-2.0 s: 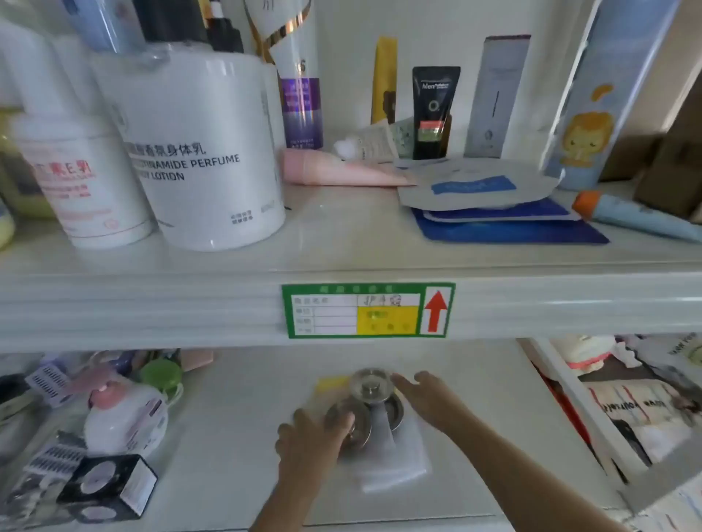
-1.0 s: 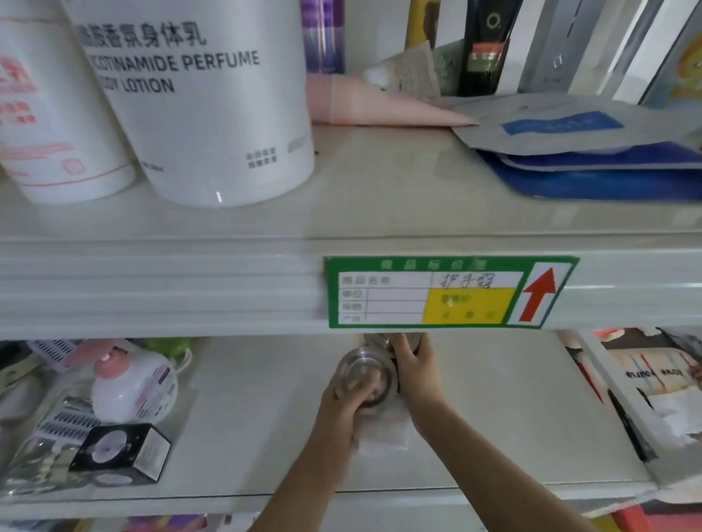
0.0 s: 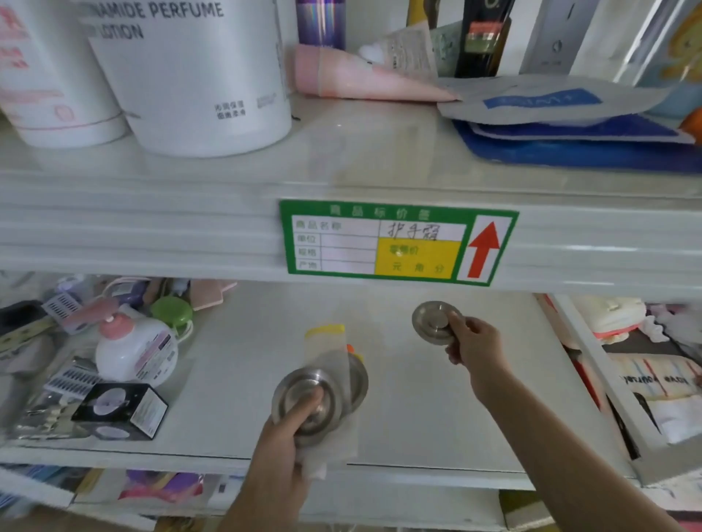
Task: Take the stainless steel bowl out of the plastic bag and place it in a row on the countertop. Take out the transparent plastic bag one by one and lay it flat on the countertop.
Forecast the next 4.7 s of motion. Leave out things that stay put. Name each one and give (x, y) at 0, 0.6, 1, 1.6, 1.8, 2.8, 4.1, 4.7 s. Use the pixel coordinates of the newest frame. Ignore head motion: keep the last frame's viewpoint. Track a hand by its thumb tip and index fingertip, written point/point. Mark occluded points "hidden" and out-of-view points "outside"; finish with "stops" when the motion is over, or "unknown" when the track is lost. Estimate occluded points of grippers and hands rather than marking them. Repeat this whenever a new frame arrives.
small steel bowl: (437, 321) (367, 313) (361, 312) stops
medium steel bowl: (349, 381) (319, 394) (309, 378) (310, 349) (337, 316) (340, 358) stops
large steel bowl: (308, 403) (274, 428) (264, 412) (281, 399) (260, 408) (257, 412) (350, 396) hidden
larger translucent bag with yellow trim: (329, 370) (290, 380) (278, 362) (288, 349) (266, 362) (262, 360) (226, 394) (341, 369)
smaller translucent bag with yellow trim: hidden hidden hidden hidden hidden hidden (262, 401) (293, 388)
left hand: (326, 402)/(338, 392) (295, 414)/(303, 401) (286, 401)/(306, 388) (301, 390)/(322, 381) (289, 399)/(304, 392) (287, 400)/(285, 386) (265, 411)/(238, 379) (367, 410)/(337, 351)
right hand: (451, 315)/(445, 329) (381, 311)/(384, 319) (343, 327)/(344, 344) (334, 348)/(339, 343) (364, 318)/(371, 315) (278, 379)/(281, 380) (369, 394)/(378, 396) (352, 335)/(362, 320)

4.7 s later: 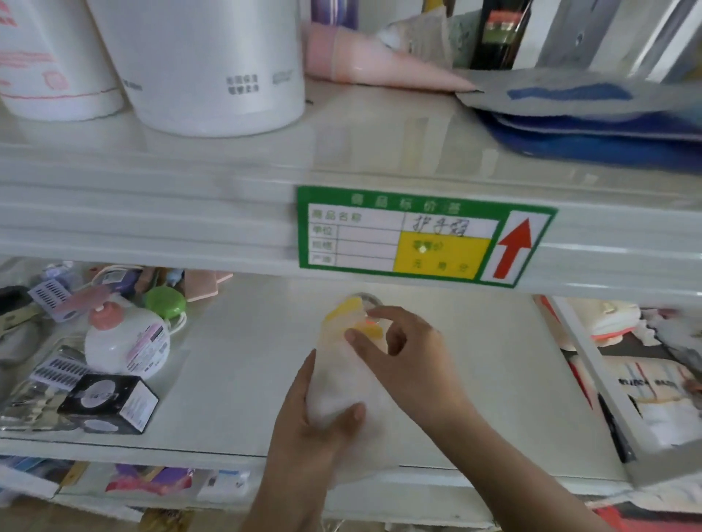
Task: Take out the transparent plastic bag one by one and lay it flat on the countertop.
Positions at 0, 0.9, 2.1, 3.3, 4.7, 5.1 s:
larger translucent bag with yellow trim: (344, 367) (377, 398) (416, 320) stops
smaller translucent bag with yellow trim: (291, 384) (344, 364) (321, 416) (476, 305) (485, 327) (485, 327)
translucent bag with pink trim: hidden hidden hidden (352, 409) (413, 377) (428, 405)
translucent bag with orange trim: hidden hidden hidden (335, 401) (370, 421) (342, 394)
left hand: (367, 409)/(337, 347) (374, 413)/(382, 384) (333, 442)/(308, 391) (359, 436)/(337, 384) (378, 452)/(382, 412) (339, 422)/(339, 405)
right hand: (354, 332)/(364, 317) (395, 374)/(378, 369) (365, 320)/(375, 339) (490, 275)/(485, 272) (459, 350)/(438, 348) (442, 365)/(431, 377)

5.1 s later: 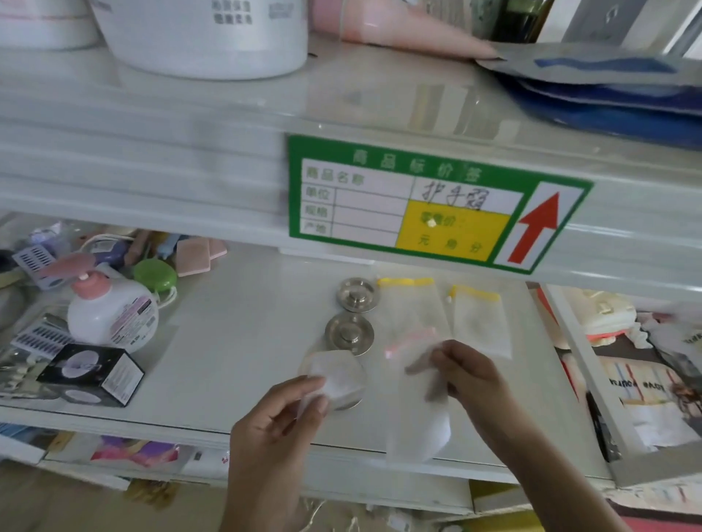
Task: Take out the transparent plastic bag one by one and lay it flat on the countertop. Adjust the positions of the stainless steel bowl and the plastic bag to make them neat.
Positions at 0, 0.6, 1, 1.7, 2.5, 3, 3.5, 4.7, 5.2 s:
small steel bowl: (358, 294) (358, 294) (358, 294) (358, 294) (353, 284) (343, 279) stops
medium steel bowl: (350, 333) (350, 333) (350, 333) (350, 333) (350, 333) (344, 333) (332, 314) (336, 323) (336, 323)
large steel bowl: (343, 397) (343, 397) (343, 397) (343, 397) (333, 383) (331, 380) (323, 375) (324, 384) (325, 385)
translucent bag with pink trim: (418, 395) (434, 413) stops
translucent bag with orange trim: (331, 380) (352, 369) (454, 408) (505, 409) (502, 399) stops
left hand: (327, 407)/(327, 390) (346, 398)/(348, 372) (444, 472)/(462, 420) (431, 484)/(447, 462) (357, 430)/(342, 387) (353, 436)/(342, 391) (347, 428)/(337, 395) (350, 461)/(354, 414) (370, 489)/(369, 435)
right hand: (436, 356)/(424, 367) (440, 367)/(439, 382) (449, 378)/(445, 397) (514, 413)/(528, 409) (372, 355)/(360, 328) (352, 353)/(343, 346) (343, 347)/(330, 324) (415, 323)/(416, 301) (391, 308)/(397, 287)

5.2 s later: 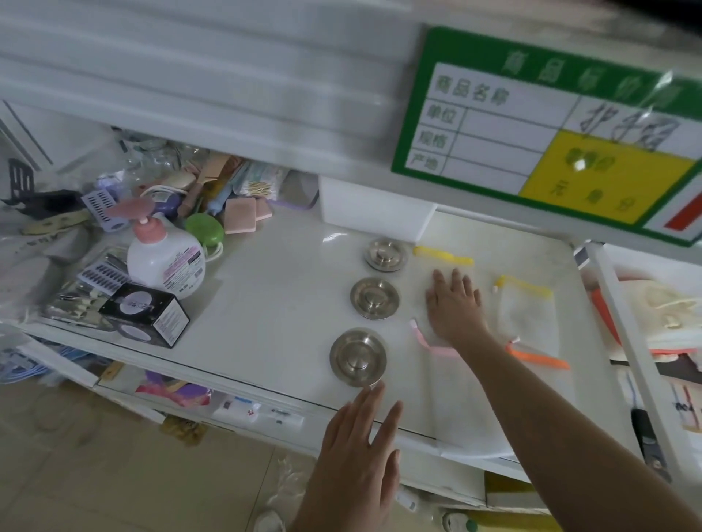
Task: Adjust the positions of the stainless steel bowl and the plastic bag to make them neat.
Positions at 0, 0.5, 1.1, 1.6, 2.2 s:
smaller translucent bag with yellow trim: (526, 314) (524, 309) (515, 303) stops
translucent bag with pink trim: (463, 404) (463, 404) (468, 399) (462, 395) (430, 384)
translucent bag with orange trim: (544, 389) (544, 389) (544, 389) (544, 389) (550, 413)
left hand: (394, 464)/(399, 413) (440, 488)/(453, 436) (444, 470)/(467, 447) (427, 456)/(451, 440) (418, 446)/(433, 418)
right hand: (432, 290)/(441, 270) (510, 348)/(516, 321) (509, 308)/(511, 287) (547, 324)/(543, 304) (511, 453)/(532, 395)

